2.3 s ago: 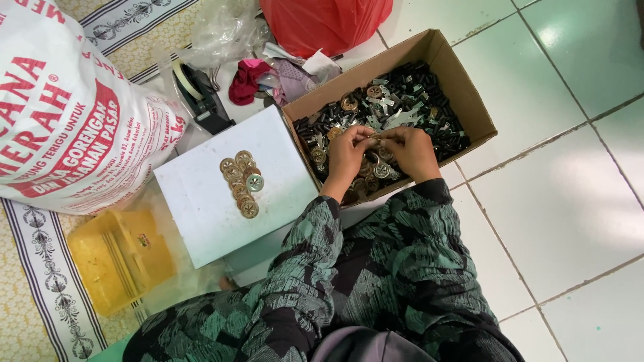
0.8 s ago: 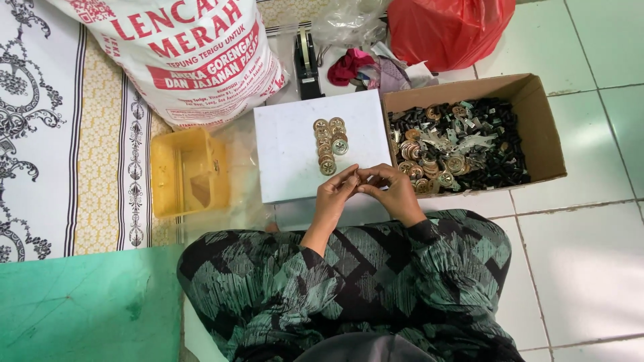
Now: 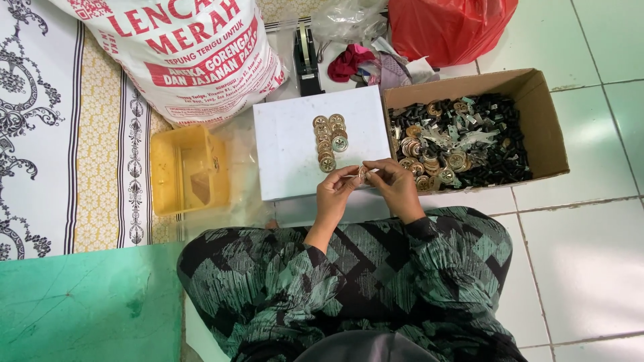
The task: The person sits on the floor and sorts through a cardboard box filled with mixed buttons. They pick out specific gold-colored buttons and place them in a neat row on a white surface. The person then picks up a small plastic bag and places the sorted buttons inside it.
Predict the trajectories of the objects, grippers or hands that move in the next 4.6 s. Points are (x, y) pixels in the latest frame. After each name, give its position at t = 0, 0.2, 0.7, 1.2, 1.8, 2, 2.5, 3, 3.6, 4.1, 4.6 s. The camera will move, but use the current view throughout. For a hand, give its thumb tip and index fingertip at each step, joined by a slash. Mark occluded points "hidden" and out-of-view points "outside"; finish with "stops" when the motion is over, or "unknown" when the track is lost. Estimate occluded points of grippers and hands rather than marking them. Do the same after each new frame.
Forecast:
round gold button: (362, 175) (361, 174) (364, 174) (381, 167) hidden hidden hidden hidden hidden hidden hidden
round gold button: hidden hidden hidden hidden hidden hidden hidden (453, 136) (450, 143) (450, 142) (434, 139)
left hand: (360, 176)/(357, 166) (363, 177)/(358, 162) (367, 180)/(363, 162) (379, 165)/(382, 157) (446, 153)/(450, 144) (449, 153)/(450, 149) (445, 152)/(447, 151) (448, 136)/(450, 130) (441, 144)/(445, 139) (441, 140)/(442, 138) (428, 140)/(426, 137)
right hand: (369, 174)/(367, 164) (365, 174)/(360, 165) (367, 175)/(363, 167) (381, 165)/(387, 166) (471, 157)/(472, 153) (473, 160)/(468, 156) (467, 162)/(464, 157) (462, 141)/(464, 134) (455, 150)/(459, 139) (452, 151)/(457, 141) (441, 143)/(442, 137)

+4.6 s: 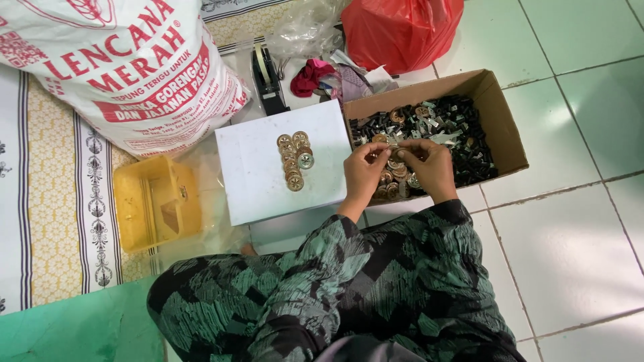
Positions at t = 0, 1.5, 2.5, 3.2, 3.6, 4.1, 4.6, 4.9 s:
round gold button: hidden (313, 179) (315, 182) (317, 183) (318, 183) (318, 184) (323, 182) (379, 153)
round gold button: (393, 149) (308, 167) (309, 170) (312, 170) (310, 172) stops
left hand: (388, 150)/(386, 147) (304, 169)/(305, 163) (302, 176)/(306, 169) (303, 177)/(306, 169) (303, 177)/(303, 168) (303, 177)/(302, 169) (306, 182)/(304, 167) (290, 183)/(290, 171)
right hand: (401, 152)/(401, 146) (315, 178)/(313, 169) (315, 179)/(314, 171) (318, 180)/(316, 167) (319, 180)/(318, 166) (319, 181)/(313, 168) (322, 182)/(318, 169) (383, 151)/(380, 145)

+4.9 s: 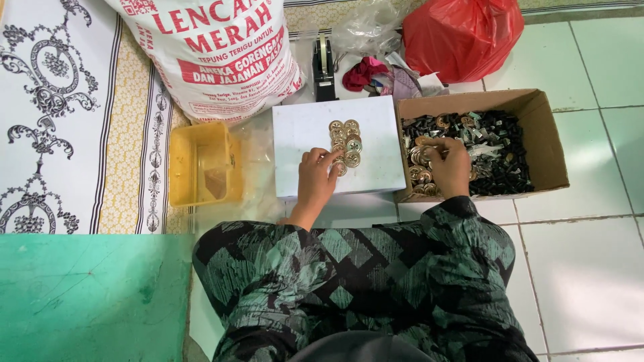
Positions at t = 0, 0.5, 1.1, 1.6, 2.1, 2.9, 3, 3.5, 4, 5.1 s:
small clear plastic bag: hidden hidden hidden (243, 141) (247, 148) (262, 152) (266, 152) (272, 125) (273, 121) (284, 175)
left hand: (337, 166)/(339, 154) (259, 167)/(253, 155) (266, 160)/(261, 154) (253, 154)/(251, 145) (240, 152)/(238, 141) (257, 149)/(255, 144) (258, 151)/(258, 147) (267, 180)/(271, 178) (243, 162)/(246, 158) (265, 163)/(263, 163)
right hand: (431, 149)/(428, 143) (392, 162)/(392, 159) (319, 189)/(322, 187) (292, 173)/(294, 172) (251, 149)/(251, 141) (257, 118)/(256, 119) (262, 118)/(260, 119) (293, 93)/(291, 95) (301, 86)/(299, 88) (279, 175)/(288, 161)

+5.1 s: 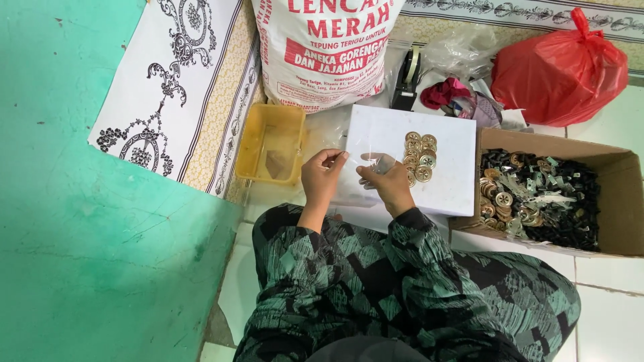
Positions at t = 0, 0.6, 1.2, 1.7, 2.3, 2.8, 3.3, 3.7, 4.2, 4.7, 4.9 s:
small clear plastic bag: (360, 171) (361, 173) (370, 169) (374, 168) (364, 170) (402, 171) (388, 180) (392, 167) (380, 157) (384, 164) (383, 164)
left hand: (346, 155)/(343, 154) (323, 150)/(323, 150) (285, 158)/(284, 160) (297, 160)/(295, 162) (344, 147)/(338, 142) (377, 200)/(376, 195) (358, 161)/(342, 136) (401, 185)/(391, 178) (398, 184)/(395, 178) (384, 168)/(387, 165) (388, 173)/(389, 169)
right hand: (357, 169)/(365, 158) (366, 177)/(370, 165) (372, 174)/(375, 164) (376, 168)/(383, 159) (365, 167)/(373, 158) (423, 155)/(419, 156) (428, 198)/(427, 201) (412, 185)/(416, 192) (404, 178)/(402, 178) (401, 180)/(404, 176) (421, 169)/(421, 167)

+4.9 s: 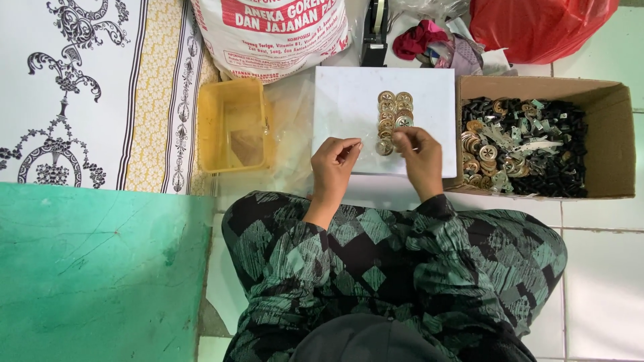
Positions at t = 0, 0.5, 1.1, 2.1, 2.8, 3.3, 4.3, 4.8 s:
small clear plastic bag: (352, 136) (353, 132) (358, 127) (359, 144) (365, 153) (366, 146) (373, 121) (373, 118)
round gold button: (401, 136) (402, 135) (376, 147) (374, 173) hidden hidden (373, 151) (366, 152)
left hand: (359, 145)/(359, 141) (361, 142)/(362, 137) (364, 141)/(365, 138) (353, 92)/(354, 87) (375, 126)/(368, 126) (365, 129)/(366, 129) (368, 106)/(375, 114) (375, 95)/(382, 104)
right hand: (396, 135)/(396, 133) (401, 144)/(407, 128) (376, 148)/(372, 147) (368, 139)/(384, 135) (379, 127)/(392, 123) (384, 142)/(391, 140) (409, 109)/(411, 99) (383, 148)/(388, 134)

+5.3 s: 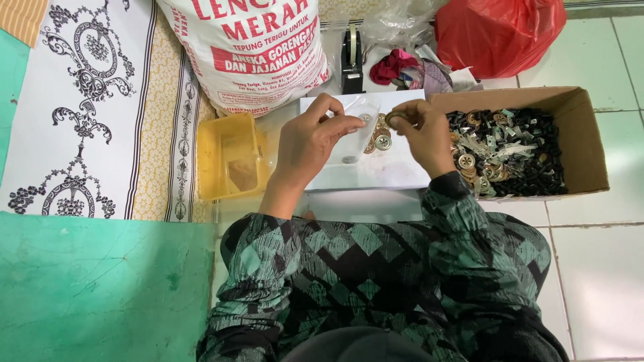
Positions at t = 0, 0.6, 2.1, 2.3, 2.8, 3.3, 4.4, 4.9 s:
small clear plastic bag: (352, 133) (359, 139) (344, 145) (346, 140) (345, 140) (354, 130) (349, 137) (335, 139)
round gold button: (349, 159) (352, 162) hidden hidden (336, 166) (348, 153) (347, 157) hidden
round gold button: (393, 120) (369, 106) hidden hidden hidden hidden hidden hidden
shiny pale gold button: (382, 142) (382, 142) (382, 142) (382, 142) (382, 142) (383, 140) (354, 102) (344, 157)
left hand: (354, 121)/(358, 127) (364, 119)/(369, 124) (349, 120)/(343, 123) (343, 114)/(338, 115) (341, 113)/(341, 112) (349, 111)/(351, 118) (351, 117)/(355, 115) (338, 117)/(339, 116)
right hand: (392, 121)/(395, 112) (365, 106)/(364, 94) (358, 121)/(360, 118) (365, 111)/(371, 107) (389, 95)/(385, 86) (384, 143)/(388, 124) (359, 101)/(358, 93) (343, 132)/(349, 106)

